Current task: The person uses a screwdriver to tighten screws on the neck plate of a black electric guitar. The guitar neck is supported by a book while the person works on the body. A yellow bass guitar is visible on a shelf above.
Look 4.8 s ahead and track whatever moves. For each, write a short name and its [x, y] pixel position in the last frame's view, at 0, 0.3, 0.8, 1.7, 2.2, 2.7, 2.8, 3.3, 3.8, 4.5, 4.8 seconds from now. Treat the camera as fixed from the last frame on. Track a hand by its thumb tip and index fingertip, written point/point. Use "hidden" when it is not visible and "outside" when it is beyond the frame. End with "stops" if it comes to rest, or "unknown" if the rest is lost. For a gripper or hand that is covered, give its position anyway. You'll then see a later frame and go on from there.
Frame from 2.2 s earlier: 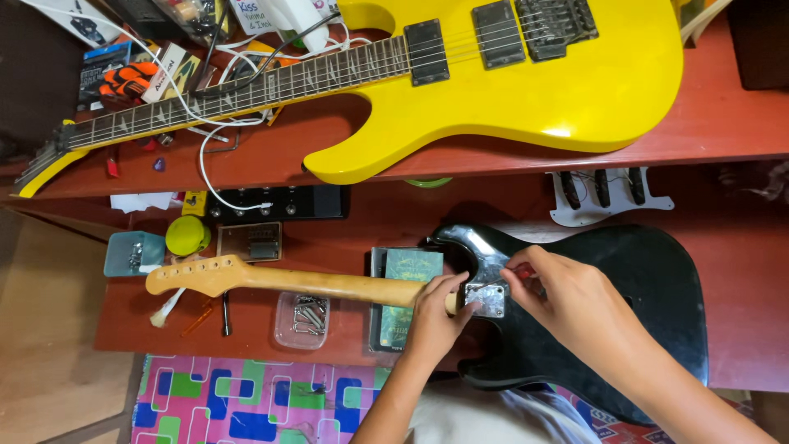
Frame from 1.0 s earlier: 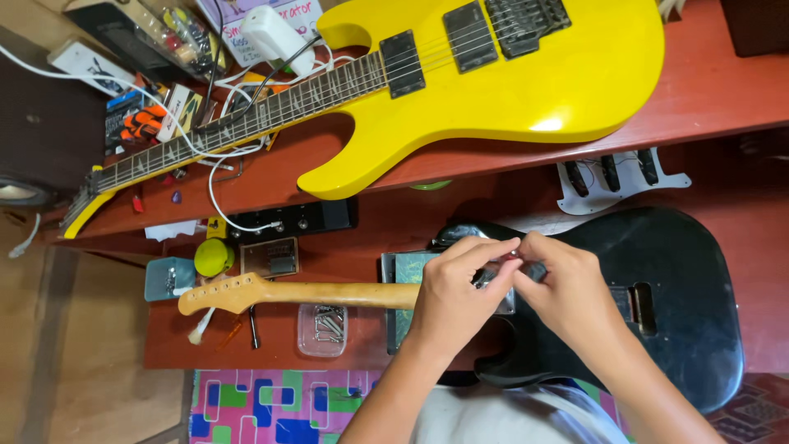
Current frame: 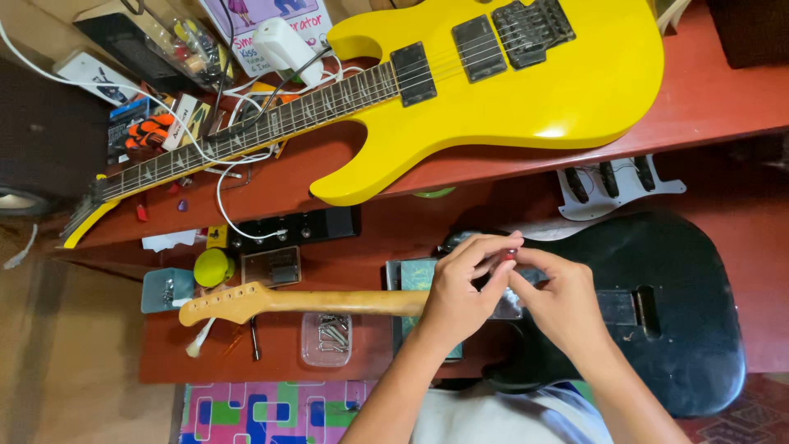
red-handled screwdriver: [505, 257] [502, 259] [502, 259] [500, 264] [492, 269] [497, 266] [493, 277] [497, 275] [499, 265] [496, 273] [495, 266]
left hand: [513, 262]/[523, 241] [511, 255]/[516, 240] [509, 257]/[513, 246] [509, 268]/[514, 253] [494, 272]/[507, 257] [497, 275]/[507, 253] [515, 290]/[517, 267] [514, 277]/[515, 260] [507, 270]/[511, 250] [511, 283]/[508, 259] [498, 266]/[511, 254]
right hand: [507, 269]/[505, 260] [508, 264]/[506, 259] [501, 262]/[503, 254] [503, 274]/[499, 266] [497, 281]/[491, 260] [498, 278]/[501, 270] [499, 280]/[506, 281] [502, 274]/[510, 277] [498, 275]/[499, 258] [505, 282]/[503, 268] [501, 277]/[502, 268]

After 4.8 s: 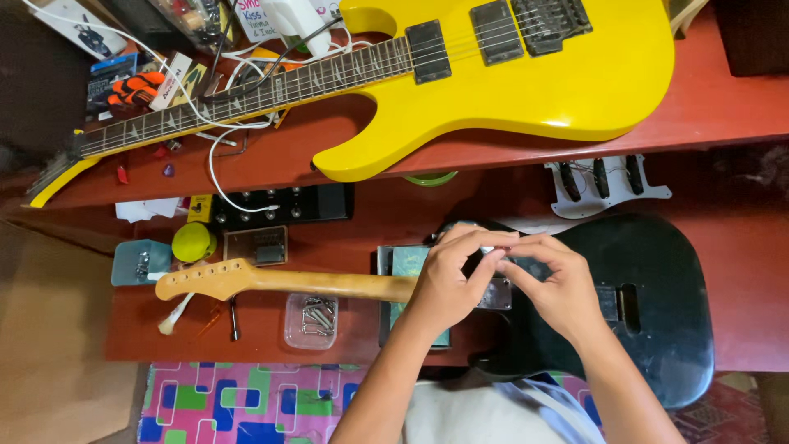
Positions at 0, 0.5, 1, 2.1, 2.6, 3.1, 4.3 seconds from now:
red-handled screwdriver: [497, 253] [501, 257] [506, 256] [509, 258] [498, 255] [504, 262] [517, 262]
left hand: [502, 252]/[517, 240] [522, 267]/[523, 243] [517, 263]/[520, 241] [513, 269]/[513, 238] [506, 262]/[511, 239] [514, 274]/[504, 266] [489, 308]/[477, 274]
right hand: [500, 265]/[502, 257] [497, 266]/[514, 263] [497, 258]/[506, 256] [502, 275]/[498, 270] [496, 273]/[497, 266] [541, 281]/[507, 259] [522, 266]/[547, 259]

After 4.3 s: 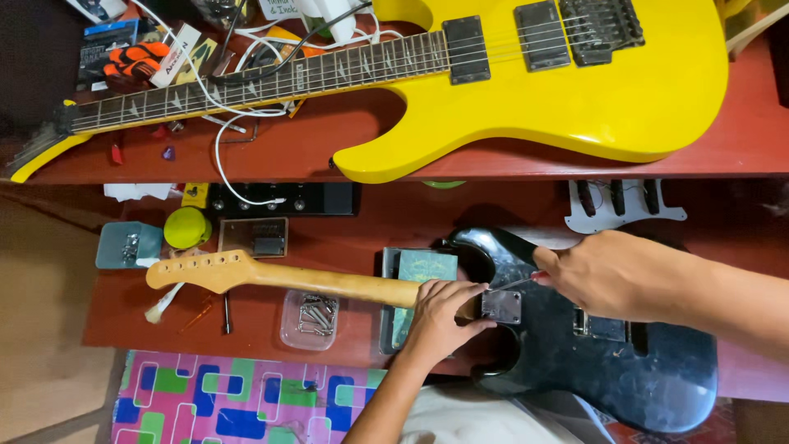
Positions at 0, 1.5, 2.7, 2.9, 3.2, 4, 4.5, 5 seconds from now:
red-handled screwdriver: [533, 279] [518, 277] [521, 281] [516, 278] [512, 278] [498, 266] [670, 276] [660, 299]
left hand: [496, 322]/[487, 286] [466, 313]/[482, 278] [467, 314]/[480, 278] [465, 316]/[480, 277] [466, 314]/[479, 278] [464, 311]/[478, 281] [467, 304]/[485, 294] [488, 325]/[490, 283]
right hand: [538, 284]/[564, 279] [533, 287]/[537, 278] [521, 286]/[566, 288] [529, 291]/[541, 270] [515, 283]/[544, 266] [492, 270]/[535, 274] [696, 291]/[680, 300] [679, 319]/[660, 317]

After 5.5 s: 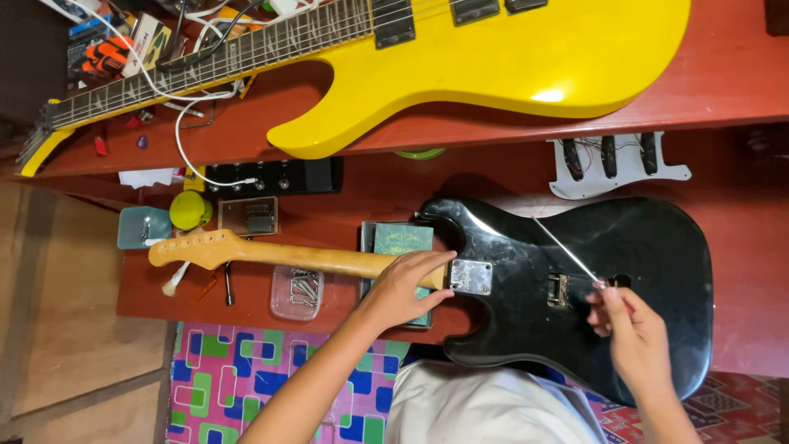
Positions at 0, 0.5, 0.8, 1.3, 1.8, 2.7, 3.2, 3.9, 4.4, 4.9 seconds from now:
red-handled screwdriver: [589, 274] [553, 273] [664, 279] [691, 254] [658, 301] [230, 318] [249, 313] [407, 305] [439, 303] [530, 325]
black electric guitar with maple neck: [503, 281] [503, 281] [503, 285] [519, 273] [537, 279] [503, 285] stops
left hand: [451, 294]/[455, 255] [448, 317]/[451, 308] [465, 292]/[463, 282] [466, 279]/[462, 281] [482, 278]/[493, 282] [234, 320]/[254, 318] [245, 315]/[270, 314] [409, 311]/[429, 312] [446, 316]/[452, 299] [534, 324]/[543, 307]
right hand: [611, 291]/[588, 299] [555, 296]/[544, 290] [654, 299]/[651, 292] [691, 273]/[692, 273] [654, 321]/[650, 322] [301, 293]/[299, 293] [304, 294]/[301, 279] [496, 267]/[496, 259] [492, 276]/[490, 247] [543, 359]/[530, 337]

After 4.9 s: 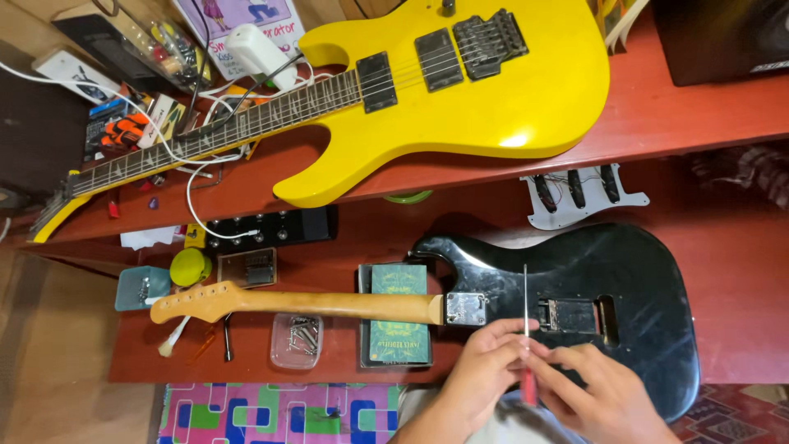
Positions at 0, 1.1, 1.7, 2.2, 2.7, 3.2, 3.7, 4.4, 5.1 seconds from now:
red-handled screwdriver: [526, 345] [552, 317] [542, 313] [529, 279] [516, 269] [511, 257] [516, 250] [495, 257] [503, 271]
left hand: [530, 344]/[536, 328] [485, 304]/[490, 295] [486, 302]/[490, 293] [535, 295]/[539, 260] [538, 274]/[539, 254] [525, 262]/[527, 244] [525, 256]/[533, 227] [513, 261]/[513, 241] [511, 280]/[515, 260]
right hand: [543, 378]/[527, 356] [556, 318]/[548, 311] [540, 312]/[537, 309] [517, 287]/[521, 276] [523, 285]/[522, 277] [509, 278]/[506, 277] [519, 267]/[515, 259] [503, 263]/[507, 271] [501, 277]/[503, 275]

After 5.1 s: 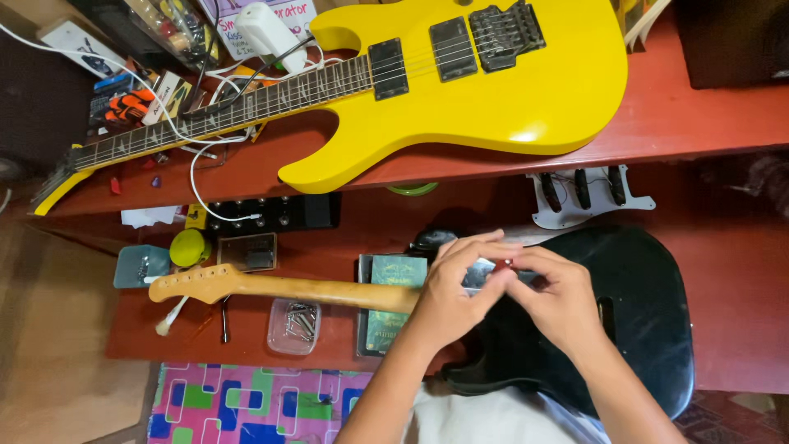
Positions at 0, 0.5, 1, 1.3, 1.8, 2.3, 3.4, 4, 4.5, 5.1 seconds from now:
red-handled screwdriver: [504, 265] [512, 281] [512, 287] [503, 276] [497, 281] [503, 285] [502, 284] [500, 271] stops
left hand: [512, 275]/[518, 255] [521, 281]/[523, 266] [520, 284]/[524, 272] [518, 281]/[525, 261] [518, 281]/[522, 267] [494, 298]/[517, 288] [500, 290]/[512, 286] [497, 289]/[498, 285] [490, 291]/[495, 286] [490, 292]/[494, 288]
right hand: [501, 272]/[503, 270] [497, 284]/[509, 285] [508, 289]/[519, 290] [506, 286]/[504, 278] [510, 283]/[518, 290] [504, 292]/[532, 288] [525, 288]/[518, 286] [497, 262]/[519, 255] [504, 262]/[524, 263] [500, 262]/[506, 240]

